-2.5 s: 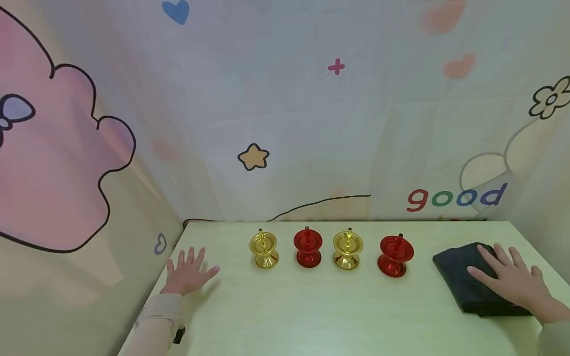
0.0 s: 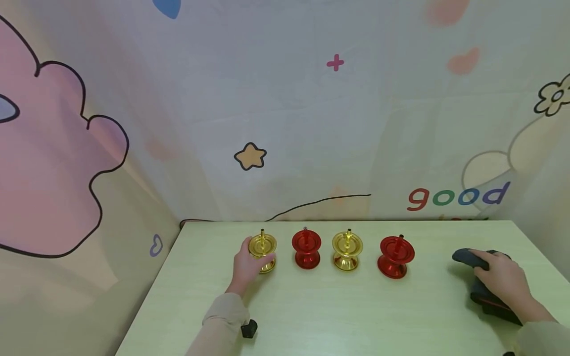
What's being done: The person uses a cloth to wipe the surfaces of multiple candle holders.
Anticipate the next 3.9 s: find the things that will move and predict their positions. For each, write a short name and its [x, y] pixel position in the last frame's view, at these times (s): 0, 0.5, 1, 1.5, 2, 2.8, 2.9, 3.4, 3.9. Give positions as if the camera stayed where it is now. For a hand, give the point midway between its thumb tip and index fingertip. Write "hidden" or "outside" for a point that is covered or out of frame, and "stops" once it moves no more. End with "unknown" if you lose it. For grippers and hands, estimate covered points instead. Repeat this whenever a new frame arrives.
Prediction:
gold candle holder: [263, 250] [263, 254] [276, 263] [296, 273] [322, 288] [319, 282] [319, 282] [320, 286] [323, 284]
dark gray cloth: [490, 281] [500, 281] [472, 283] [429, 284] [385, 288] [361, 292] [362, 292] [360, 305] [359, 307]
left hand: [269, 241] [269, 245] [284, 258] [302, 271] [324, 281] [328, 278] [327, 278] [326, 277] [331, 277]
right hand: [463, 255] [472, 248] [445, 241] [404, 244] [365, 251] [341, 267] [340, 268] [334, 281] [336, 277]

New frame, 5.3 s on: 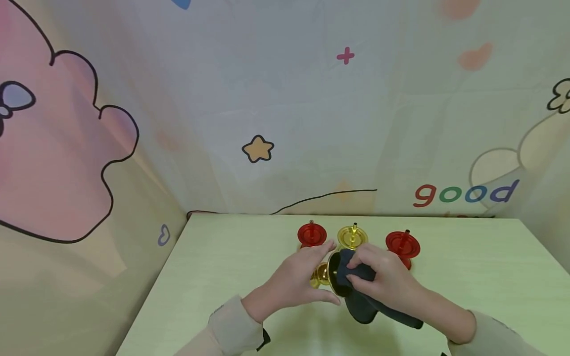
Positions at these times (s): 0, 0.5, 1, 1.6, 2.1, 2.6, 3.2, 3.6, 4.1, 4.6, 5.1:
gold candle holder: [328, 274] [326, 267] [330, 280] [328, 271] [331, 280] [330, 271] [332, 267] [330, 267] [329, 268] [337, 282] [340, 267]
dark gray cloth: [366, 290] [363, 283] [368, 292] [365, 288] [367, 293] [375, 285] [373, 284] [366, 289] [362, 296] [371, 300] [369, 297]
left hand: [338, 267] [341, 263] [343, 270] [345, 267] [345, 270] [338, 262] [340, 256] [338, 255] [338, 259] [345, 267] [342, 257]
right hand: [346, 268] [346, 259] [347, 274] [349, 262] [346, 269] [356, 249] [354, 246] [347, 258] [344, 264] [351, 265] [354, 257]

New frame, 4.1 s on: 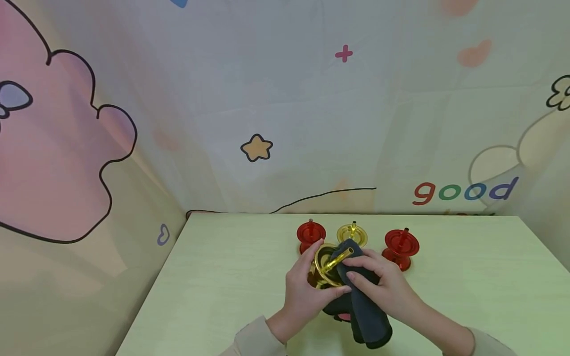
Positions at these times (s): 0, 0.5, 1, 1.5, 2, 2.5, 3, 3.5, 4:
gold candle holder: [328, 267] [336, 281] [339, 266] [337, 282] [341, 267] [340, 284] [341, 265] [336, 279] [341, 265]
dark gray cloth: [361, 295] [370, 298] [368, 296] [373, 298] [373, 293] [380, 300] [374, 290] [376, 293] [377, 287]
left hand: [337, 258] [344, 266] [341, 256] [345, 267] [342, 257] [348, 272] [342, 256] [345, 267] [338, 257]
right hand: [343, 262] [349, 264] [353, 255] [354, 261] [359, 252] [358, 262] [359, 249] [355, 258] [358, 248]

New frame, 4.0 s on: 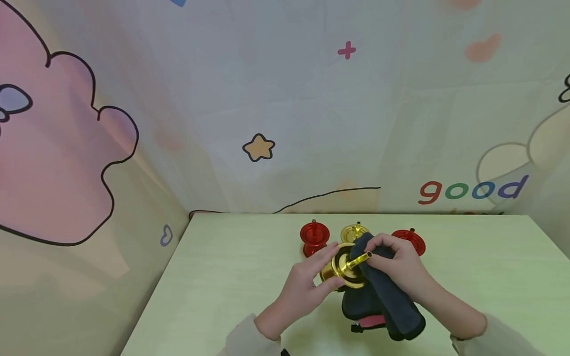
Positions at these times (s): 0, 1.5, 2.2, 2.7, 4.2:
gold candle holder: [345, 267] [343, 272] [336, 258] [329, 248] [338, 268]
dark gray cloth: [382, 290] [380, 293] [379, 269] [357, 282] [371, 300]
left hand: [341, 259] [347, 262] [334, 245] [328, 238] [340, 256]
right hand: [362, 250] [358, 250] [369, 244] [344, 263] [351, 266]

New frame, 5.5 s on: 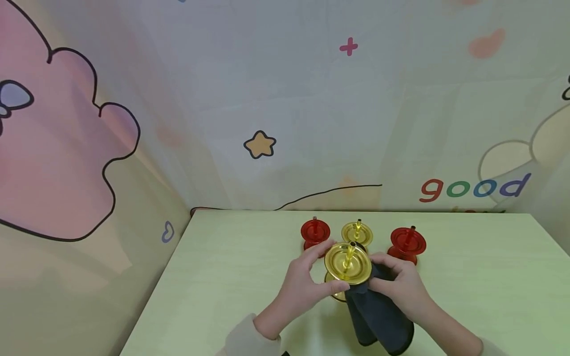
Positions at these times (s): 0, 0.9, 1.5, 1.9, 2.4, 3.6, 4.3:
gold candle holder: [346, 268] [347, 270] [344, 271] [346, 272] [341, 259] [339, 267] [307, 255]
dark gray cloth: [377, 306] [374, 305] [375, 308] [375, 305] [366, 299] [367, 302] [385, 293]
left hand: [341, 255] [340, 252] [344, 256] [340, 254] [338, 248] [336, 253] [305, 238]
right hand: [359, 263] [359, 262] [358, 265] [360, 263] [356, 257] [352, 260] [368, 255]

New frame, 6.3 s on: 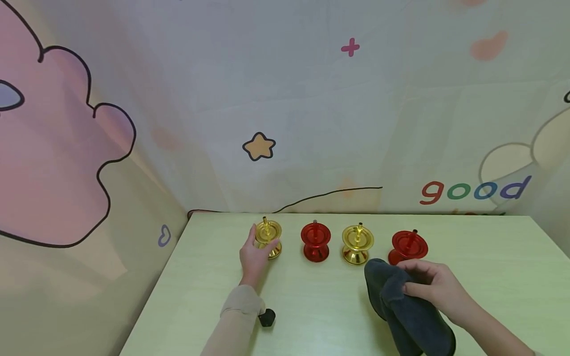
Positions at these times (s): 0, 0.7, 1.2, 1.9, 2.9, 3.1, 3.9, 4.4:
red candle holder: [315, 241] [315, 241] [315, 241] [315, 241] [325, 248] [334, 257] [352, 269] [352, 275]
dark gray cloth: [408, 310] [410, 309] [415, 304] hidden [414, 301] [413, 288] [389, 282] [391, 299]
left hand: [271, 227] [270, 232] [294, 234] [314, 230] [327, 240] [335, 248] [359, 263] [357, 266]

